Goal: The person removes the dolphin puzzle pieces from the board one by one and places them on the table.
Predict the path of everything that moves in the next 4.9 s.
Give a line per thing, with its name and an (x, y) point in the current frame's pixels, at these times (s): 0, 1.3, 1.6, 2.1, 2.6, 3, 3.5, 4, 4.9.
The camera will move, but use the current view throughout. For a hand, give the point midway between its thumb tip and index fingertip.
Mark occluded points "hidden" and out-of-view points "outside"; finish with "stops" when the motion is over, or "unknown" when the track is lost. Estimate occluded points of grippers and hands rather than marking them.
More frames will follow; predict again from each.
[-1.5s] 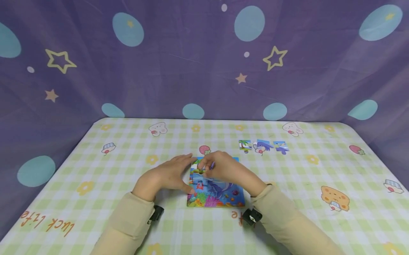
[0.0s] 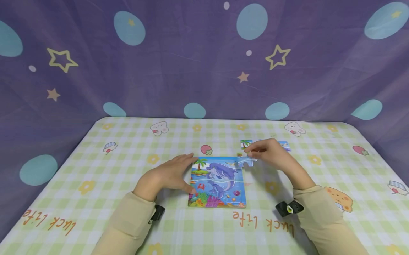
right hand: (241, 153) (248, 156) (249, 155) (239, 155) (227, 162) (219, 168) (212, 175) (212, 177) (213, 169)

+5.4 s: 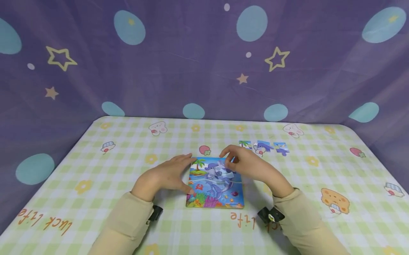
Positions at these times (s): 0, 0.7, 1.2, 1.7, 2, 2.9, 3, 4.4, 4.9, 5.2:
dolphin belly puzzle piece: (219, 175) (248, 159) (256, 157) (264, 157) (266, 159) (269, 163) stops
right hand: (219, 161) (241, 149) (252, 147) (261, 147) (263, 149) (263, 154) (263, 155) (244, 155) (231, 163) (227, 168)

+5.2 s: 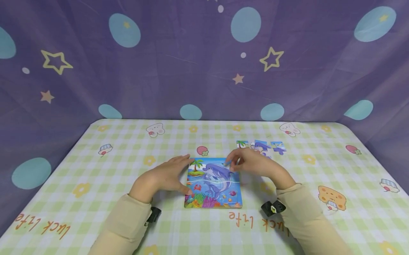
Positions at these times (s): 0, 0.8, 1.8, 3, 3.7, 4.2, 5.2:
blue wave edge puzzle piece: (231, 182) (231, 182) (230, 181) (228, 182) (228, 182) (234, 178) (266, 168)
right hand: (224, 167) (221, 179) (222, 177) (222, 179) (223, 177) (228, 172) (261, 165)

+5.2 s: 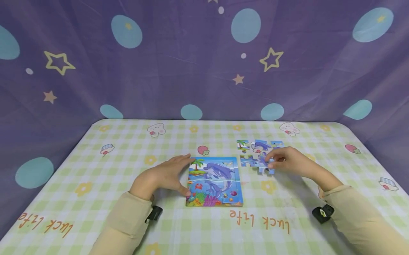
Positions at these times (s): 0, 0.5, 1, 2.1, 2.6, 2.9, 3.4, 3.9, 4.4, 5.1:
blue wave edge puzzle piece: (267, 167) (282, 163) (285, 161) stops
right hand: (262, 164) (276, 159) (282, 158) (278, 154) (264, 157) (255, 159) (238, 166) (219, 177) (203, 181) (195, 189)

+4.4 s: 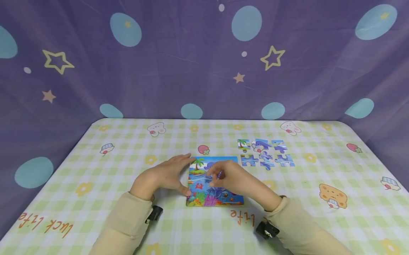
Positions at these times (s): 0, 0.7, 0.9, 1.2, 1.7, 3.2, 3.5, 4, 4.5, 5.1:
crab and green coral corner puzzle piece: (197, 196) (197, 196) (196, 196) (197, 195) (198, 193) (211, 185) (221, 180) (233, 171) (244, 167) (249, 171)
right hand: (203, 181) (195, 189) (195, 189) (194, 189) (195, 190) (205, 176) (213, 171) (227, 163) (237, 160) (243, 163)

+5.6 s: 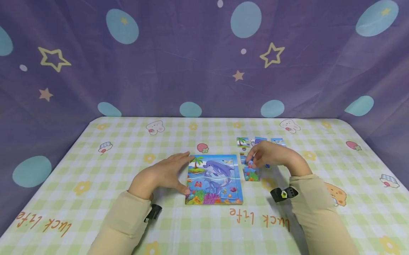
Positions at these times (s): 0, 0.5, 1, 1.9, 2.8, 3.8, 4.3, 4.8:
right hand: (244, 165) (244, 166) (243, 164) (219, 173) (206, 189) (205, 192) stops

